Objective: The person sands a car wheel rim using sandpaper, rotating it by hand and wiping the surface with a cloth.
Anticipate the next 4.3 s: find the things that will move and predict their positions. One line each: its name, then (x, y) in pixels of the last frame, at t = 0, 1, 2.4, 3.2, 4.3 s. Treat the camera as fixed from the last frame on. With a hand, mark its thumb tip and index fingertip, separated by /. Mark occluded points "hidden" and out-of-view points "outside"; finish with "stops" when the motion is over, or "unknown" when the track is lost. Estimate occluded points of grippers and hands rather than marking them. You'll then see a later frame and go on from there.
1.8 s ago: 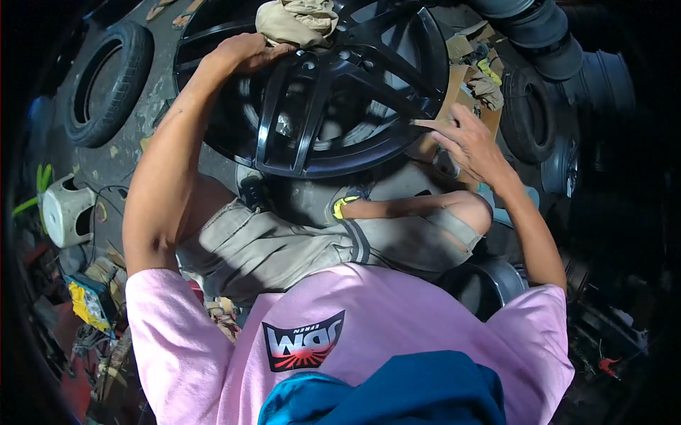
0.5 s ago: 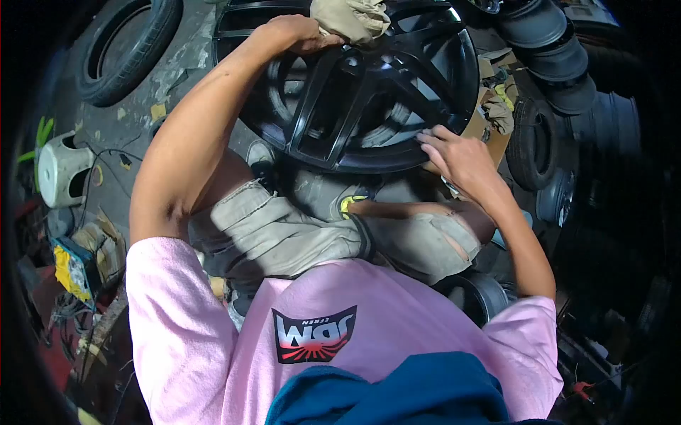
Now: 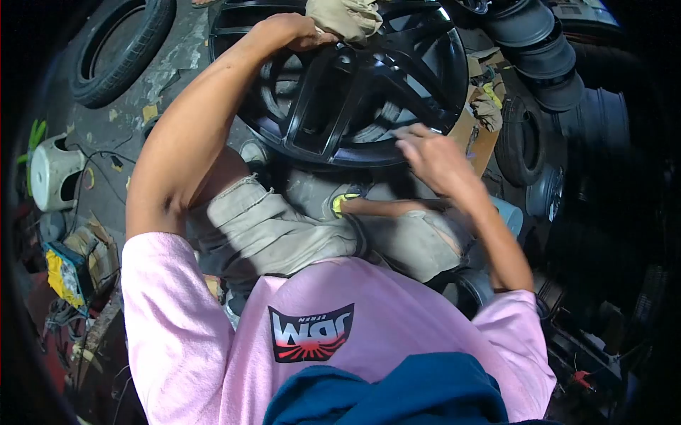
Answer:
yellow and gray sanding pad: (409, 158) (371, 166) hidden hidden (370, 83)
left hand: (338, 44)/(307, 42) (381, 80)/(359, 63) (223, 48)/(192, 63) (230, 20)/(213, 49) (288, 2)/outside
right hand: (405, 144)/(400, 137) (371, 185)/(373, 161) (438, 72)/(434, 73) (431, 98)/(417, 108) (371, 100)/(374, 83)

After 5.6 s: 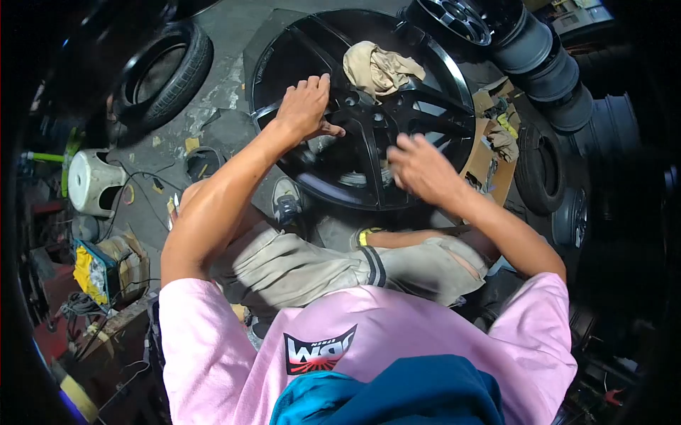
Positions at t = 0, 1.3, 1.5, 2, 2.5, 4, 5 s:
yellow and gray sanding pad: (392, 170) (404, 206) (393, 191) (404, 203) (395, 198) (394, 210) (414, 191)
left hand: (338, 132)/(324, 73) (329, 126)/(306, 93) (338, 121)/(313, 86) (338, 115)/(303, 92) (341, 111)/(304, 91) (326, 104)/(304, 94) (335, 100)/(303, 83)
right hand: (399, 179)/(405, 173) (405, 223)/(406, 196) (402, 208)/(393, 182) (414, 222)/(403, 194) (379, 216)/(389, 191) (393, 232)/(389, 211) (411, 210)/(414, 192)

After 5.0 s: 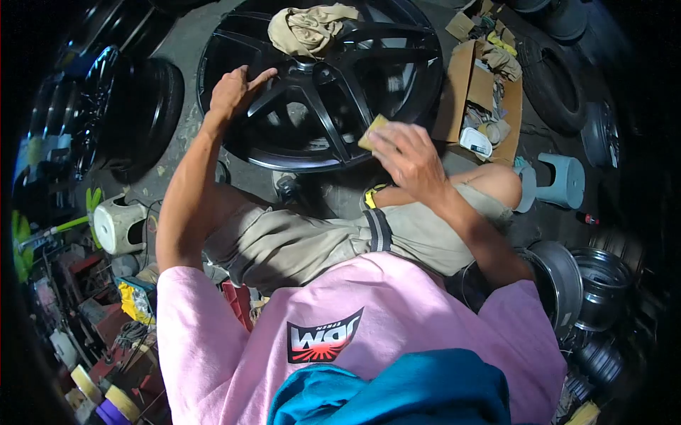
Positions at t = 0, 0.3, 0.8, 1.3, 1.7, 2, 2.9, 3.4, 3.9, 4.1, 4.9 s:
yellow and gray sanding pad: (376, 134) (334, 68) (330, 75) (329, 71) (331, 95) (332, 72) (325, 87) (337, 81) (348, 74) (353, 72) (303, 142)
left hand: (274, 75)/(245, 73) (278, 69)/(246, 80) (279, 69)/(247, 77) (280, 69)/(253, 71) (290, 99)/(252, 68) (288, 98)/(252, 69) (283, 101)/(256, 75) (285, 97)/(255, 72) (285, 92)/(256, 65) (286, 91)/(261, 66) (174, 147)/(167, 147)
right hand: (381, 156)/(374, 135) (336, 76)/(335, 64) (329, 88)/(328, 79) (329, 88)/(323, 77) (326, 103)/(323, 92) (337, 85)/(328, 71) (328, 100)/(320, 91) (320, 113)/(322, 100) (316, 89)/(312, 79) (360, 61)/(358, 56) (305, 130)/(296, 120)

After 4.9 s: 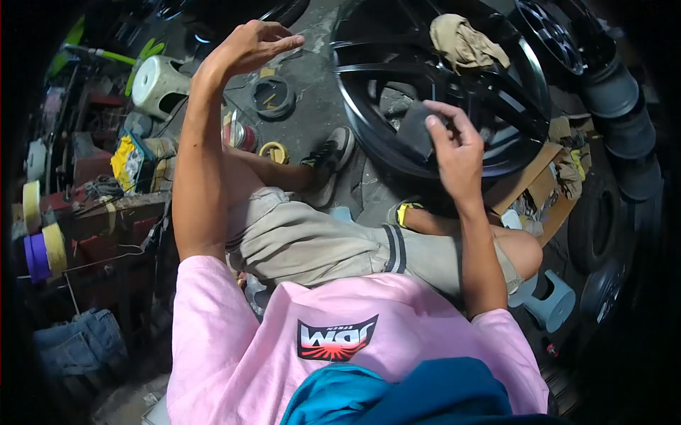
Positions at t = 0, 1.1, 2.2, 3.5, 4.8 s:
yellow and gray sanding pad: (419, 129) (360, 186) (332, 159) (318, 118) (315, 130)
small dark water bowl: (272, 97) (294, 102) (319, 117) stops
left hand: (298, 43)/(284, 40) (319, 114)/(317, 115) (279, 56)/(287, 50) (237, 65)/(231, 60) (278, 63)/(273, 59)
right hand: (430, 121)/(426, 108) (361, 182)/(360, 179) (333, 149)/(332, 147) (322, 122)/(330, 115) (321, 127)/(328, 122)

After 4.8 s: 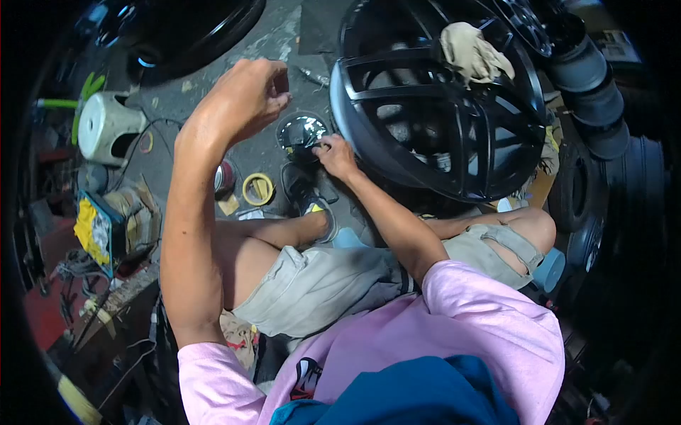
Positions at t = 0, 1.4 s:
beige cloth: (473, 53) (516, 143)
yellow and gray sanding pad: (306, 155) (379, 199)
left hand: (288, 94)/(277, 86) (491, 162)/(512, 140)
right hand: (314, 150)/(319, 144) (381, 204)/(383, 195)

